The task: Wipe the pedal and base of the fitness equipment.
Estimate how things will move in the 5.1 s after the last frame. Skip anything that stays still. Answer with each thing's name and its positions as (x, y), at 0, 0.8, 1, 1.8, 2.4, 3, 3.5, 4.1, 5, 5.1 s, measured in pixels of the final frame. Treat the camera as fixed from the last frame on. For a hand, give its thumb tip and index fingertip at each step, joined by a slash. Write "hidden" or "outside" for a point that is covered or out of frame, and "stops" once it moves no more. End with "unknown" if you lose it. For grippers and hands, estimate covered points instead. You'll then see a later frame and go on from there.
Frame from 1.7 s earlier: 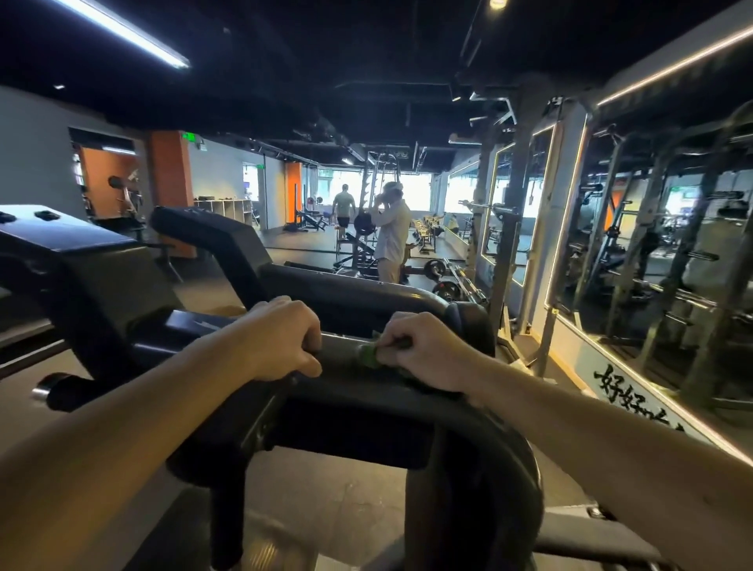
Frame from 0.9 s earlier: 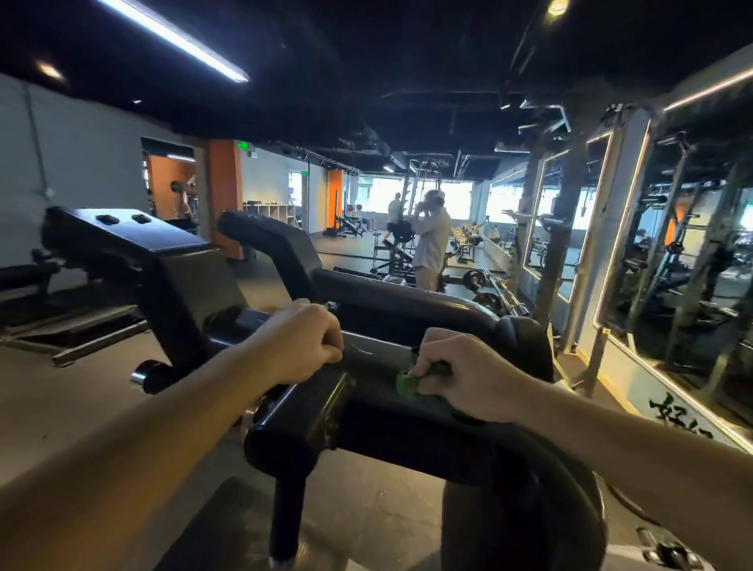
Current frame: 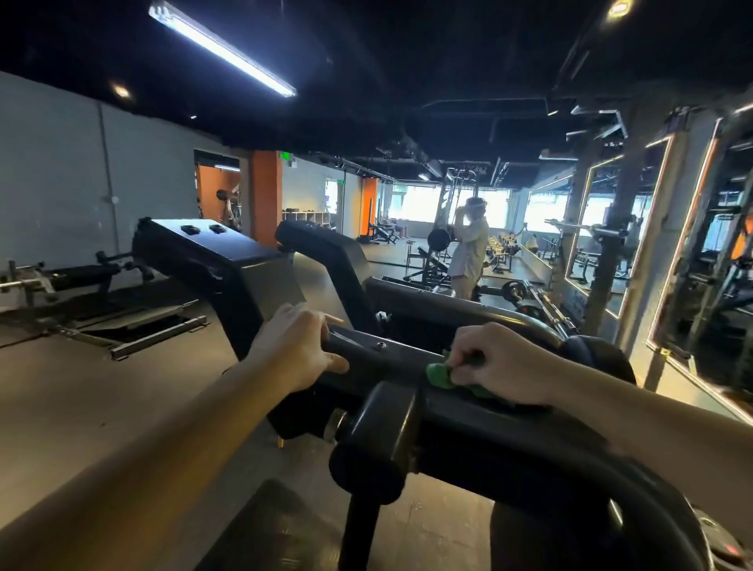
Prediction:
green cleaning cloth: (446, 376) (370, 357) (322, 320) (368, 349) (340, 343) (269, 320) (217, 242) (256, 246) (318, 343) (310, 400)
left hand: (347, 360)/(330, 339) (317, 349)/(311, 336) (310, 345)/(300, 332) (304, 340)/(303, 316) (306, 342)/(304, 320) (233, 287)/(213, 248) (224, 282)/(193, 248) (218, 285)/(174, 235) (257, 344)/(259, 326) (261, 384)/(270, 353)
right hand: (449, 382)/(450, 378) (378, 351)/(369, 353) (344, 325)/(328, 326) (373, 348)/(366, 348) (346, 342)/(338, 341) (293, 333)/(273, 323) (228, 235)/(211, 231) (250, 253)/(250, 252) (334, 306)/(333, 306) (328, 348)/(330, 348)

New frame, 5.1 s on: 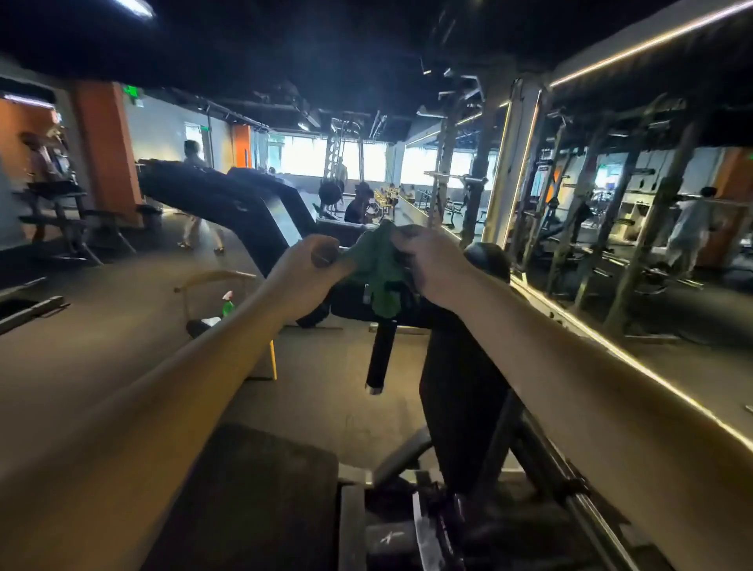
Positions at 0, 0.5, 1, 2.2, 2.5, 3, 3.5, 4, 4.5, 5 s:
green cleaning cloth: (379, 268) (430, 554) outside (338, 557) (362, 564) (381, 554) (379, 540) (377, 541) (384, 539) (402, 534)
left hand: (357, 259)/(346, 248) (405, 521)/(406, 534) outside (325, 542)/(328, 538) (357, 556)/(359, 553) (362, 569)/(364, 558) (365, 570)/(372, 542) stops
right hand: (388, 238)/(380, 241) (443, 504)/(437, 508) outside (350, 561)/(349, 557) (369, 564)/(370, 553) (383, 554)/(385, 546) (380, 555)/(379, 544) (372, 554)/(378, 551) (386, 555)/(388, 550) (401, 545)/(402, 543)

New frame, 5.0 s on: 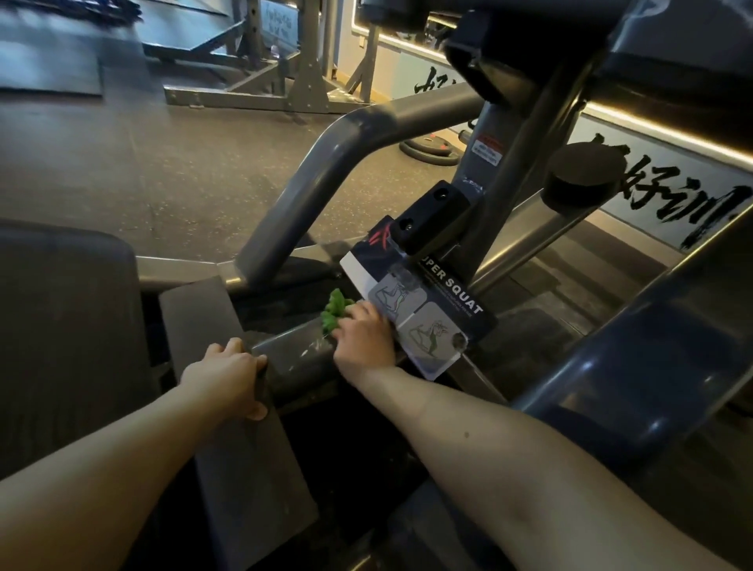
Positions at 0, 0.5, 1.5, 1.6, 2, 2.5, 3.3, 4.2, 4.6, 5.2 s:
green cleaning cloth: (335, 311) (301, 336) (322, 321) (323, 312) (317, 322) (339, 313) (277, 343) (231, 426) (218, 402) (257, 463)
left hand: (266, 408)/(272, 353) (258, 411)/(259, 359) (262, 406)/(266, 349) (263, 406)/(260, 350) (247, 424)/(245, 378) (241, 427)/(242, 370) (239, 427)/(215, 382) (209, 439)/(195, 408) (208, 437)/(193, 403) (224, 514)/(204, 457)
right hand: (339, 330)/(338, 327) (308, 367)/(305, 365) (329, 338)/(328, 331) (324, 329)/(329, 315) (332, 341)/(325, 336) (355, 335)/(348, 333) (285, 352)/(280, 352) (242, 448)/(236, 449) (229, 424)/(223, 422) (273, 486)/(265, 495)

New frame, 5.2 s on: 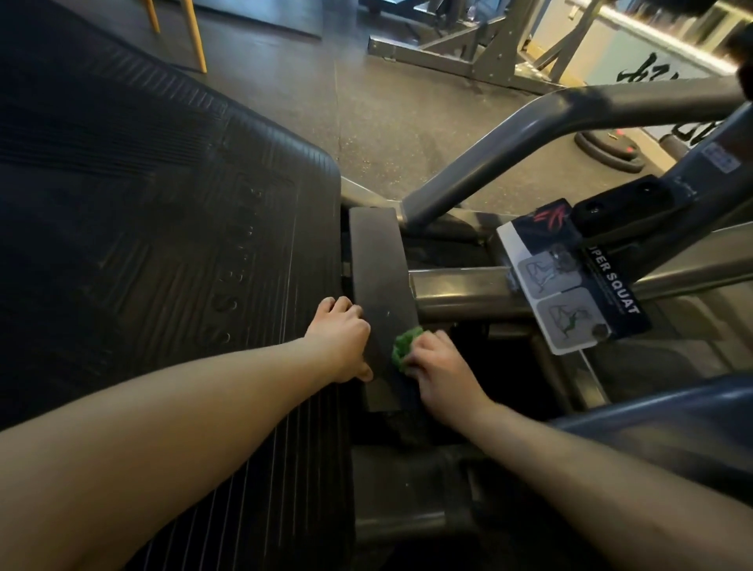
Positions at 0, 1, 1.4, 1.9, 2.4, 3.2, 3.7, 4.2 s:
green cleaning cloth: (406, 348) (438, 438) (441, 481) (434, 464) (395, 502) (456, 485) (493, 545) (472, 540)
left hand: (373, 371)/(364, 331) (392, 424)/(390, 391) (372, 462)/(366, 462) (372, 444)/(366, 452) (373, 441)/(364, 447) (389, 479)/(391, 458) (488, 540)/(503, 506) (481, 526)/(484, 520)
right hand: (412, 370)/(405, 372) (438, 449)/(430, 433) (444, 503)/(431, 485) (439, 477)/(429, 460) (405, 528)/(395, 516) (460, 531)/(449, 492) (533, 558)/(518, 533) (522, 529)/(502, 508)

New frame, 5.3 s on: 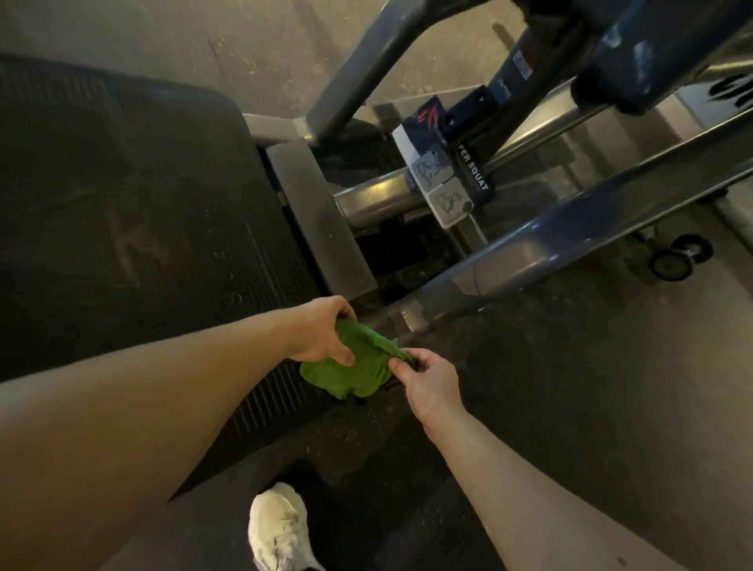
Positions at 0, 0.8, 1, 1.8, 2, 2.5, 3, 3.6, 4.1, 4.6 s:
green cleaning cloth: (354, 364) hidden hidden hidden hidden hidden outside outside outside outside
right hand: (393, 361)/(393, 350) outside unknown

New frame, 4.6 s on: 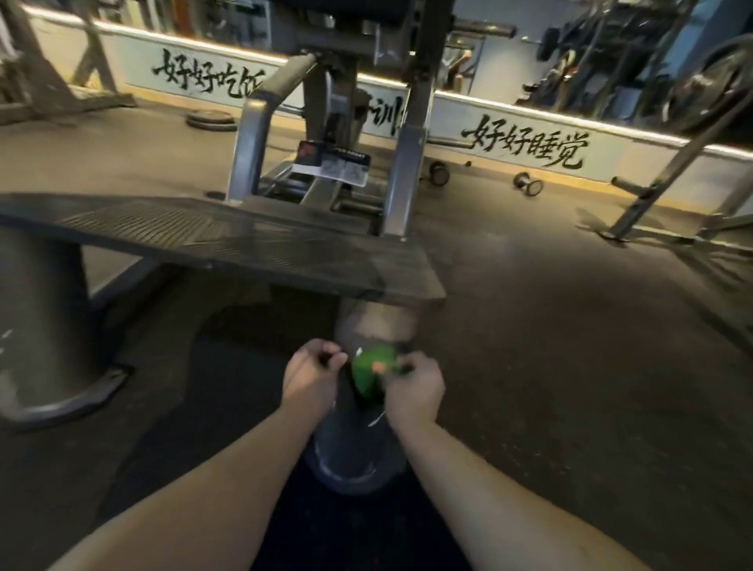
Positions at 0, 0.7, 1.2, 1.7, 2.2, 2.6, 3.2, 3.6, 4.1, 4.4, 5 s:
green cleaning cloth: (372, 371) (346, 368) (363, 339) (353, 364) (355, 354) (365, 340) (372, 443) (358, 457) (369, 450) (343, 377) (322, 385)
left hand: (341, 358)/(339, 359) (326, 345)/(334, 342) (339, 315)/(329, 320) (339, 337)/(331, 332) (340, 338)/(332, 328) (340, 360)/(330, 356) (339, 374)/(329, 363) (338, 373)/(327, 364) (337, 373)/(326, 365) (323, 356)/(326, 361) (324, 380)/(312, 368)
right hand: (377, 371)/(391, 365) (349, 365)/(360, 378) (352, 329)/(379, 334) (354, 358)/(368, 360) (351, 352)/(369, 356) (360, 342)/(379, 346) (372, 449)/(372, 442) (365, 453)/(368, 455) (371, 447)/(375, 448) (349, 375)/(355, 383) (364, 399)/(397, 394)

